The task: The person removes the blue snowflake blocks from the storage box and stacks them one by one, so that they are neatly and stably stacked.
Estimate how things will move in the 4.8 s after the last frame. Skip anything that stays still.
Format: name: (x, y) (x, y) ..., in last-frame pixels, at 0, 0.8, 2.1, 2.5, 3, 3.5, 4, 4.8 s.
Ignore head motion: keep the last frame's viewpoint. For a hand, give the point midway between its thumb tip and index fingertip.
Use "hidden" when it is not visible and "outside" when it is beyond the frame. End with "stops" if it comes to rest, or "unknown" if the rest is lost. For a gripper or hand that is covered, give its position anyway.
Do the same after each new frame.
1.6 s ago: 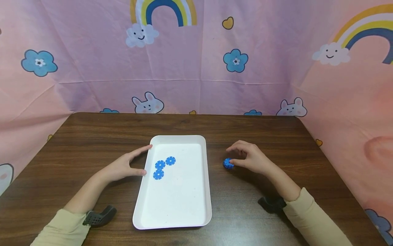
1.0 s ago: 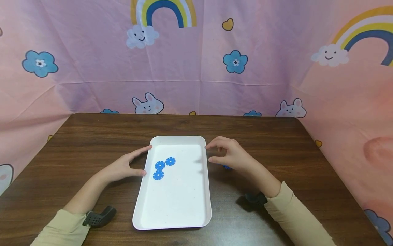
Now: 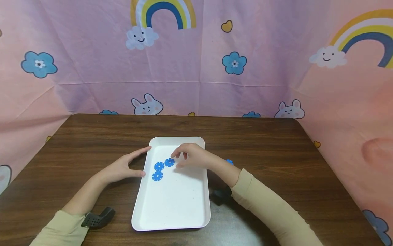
blue snowflake block: (170, 162) (170, 162) (173, 160) (180, 158) (192, 158) (208, 161) (221, 160) (229, 161)
right hand: (168, 162) (163, 163) (167, 160) (174, 158) (186, 159) (201, 162) (214, 161) (222, 163)

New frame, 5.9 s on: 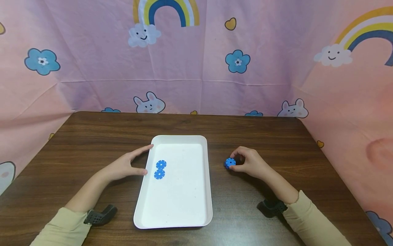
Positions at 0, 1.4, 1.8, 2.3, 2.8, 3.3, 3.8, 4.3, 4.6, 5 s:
right hand: (224, 163) (216, 152) (198, 153) (173, 163) (160, 170) (155, 174) (153, 176) (155, 178) stops

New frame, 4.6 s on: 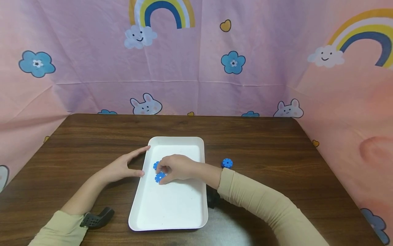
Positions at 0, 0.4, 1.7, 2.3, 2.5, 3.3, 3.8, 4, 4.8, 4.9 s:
blue snowflake block: (160, 177) (161, 176) (182, 169) (200, 163) (206, 162) (226, 160) stops
right hand: (153, 179) (154, 178) (174, 171) (193, 165) (199, 163) (218, 161) (221, 161) (221, 161) stops

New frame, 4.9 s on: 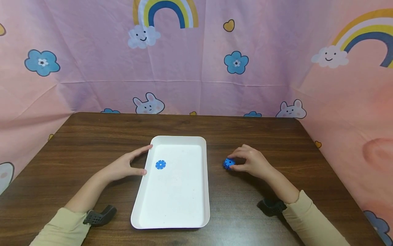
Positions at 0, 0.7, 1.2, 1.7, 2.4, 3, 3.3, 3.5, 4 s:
right hand: (222, 164) (222, 164) (222, 159) (211, 152) (180, 157) (163, 157) (157, 156) (155, 158) (153, 165)

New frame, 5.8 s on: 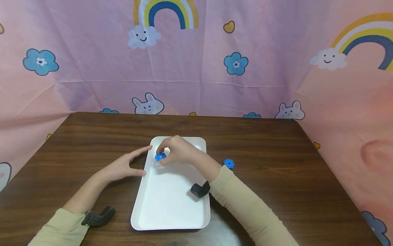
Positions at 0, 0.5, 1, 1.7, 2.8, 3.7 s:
blue snowflake block: (161, 157) (169, 151) (188, 155) (214, 158) (230, 162) hidden
right hand: (153, 158) (161, 153) (180, 156) (207, 159) (223, 164) unknown

